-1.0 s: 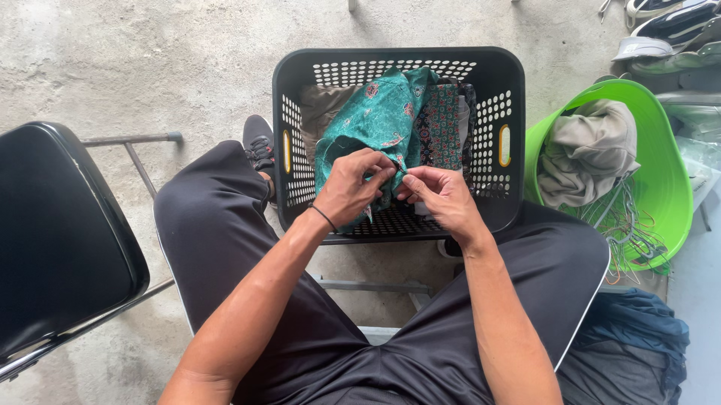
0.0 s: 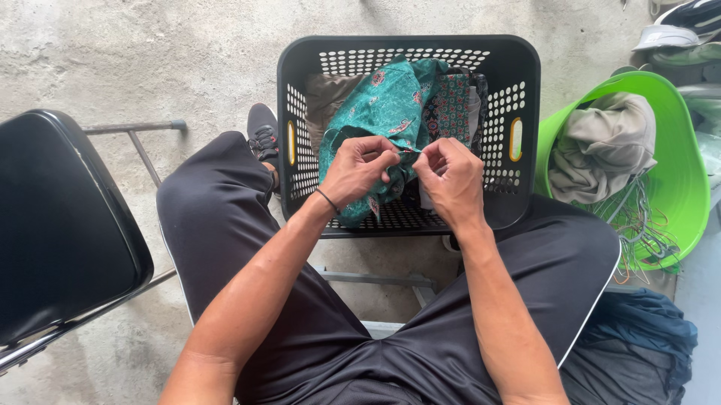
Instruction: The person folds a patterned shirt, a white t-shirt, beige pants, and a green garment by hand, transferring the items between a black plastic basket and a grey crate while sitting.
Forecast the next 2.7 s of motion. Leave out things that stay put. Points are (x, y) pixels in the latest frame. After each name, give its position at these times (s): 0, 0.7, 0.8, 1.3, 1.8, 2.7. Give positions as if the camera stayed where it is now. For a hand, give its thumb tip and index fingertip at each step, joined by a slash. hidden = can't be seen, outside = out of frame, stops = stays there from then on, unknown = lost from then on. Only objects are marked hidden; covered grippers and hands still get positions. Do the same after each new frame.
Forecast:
left hand: (397, 155)/(398, 160) (386, 145)/(391, 156) (382, 141)/(385, 154) (397, 150)/(390, 153) (391, 143)/(377, 153) (375, 128)/(367, 148)
right hand: (415, 156)/(425, 159) (400, 167)/(409, 145) (400, 168)/(410, 146) (423, 158)/(420, 144) (397, 169)/(401, 151) (418, 139)/(427, 135)

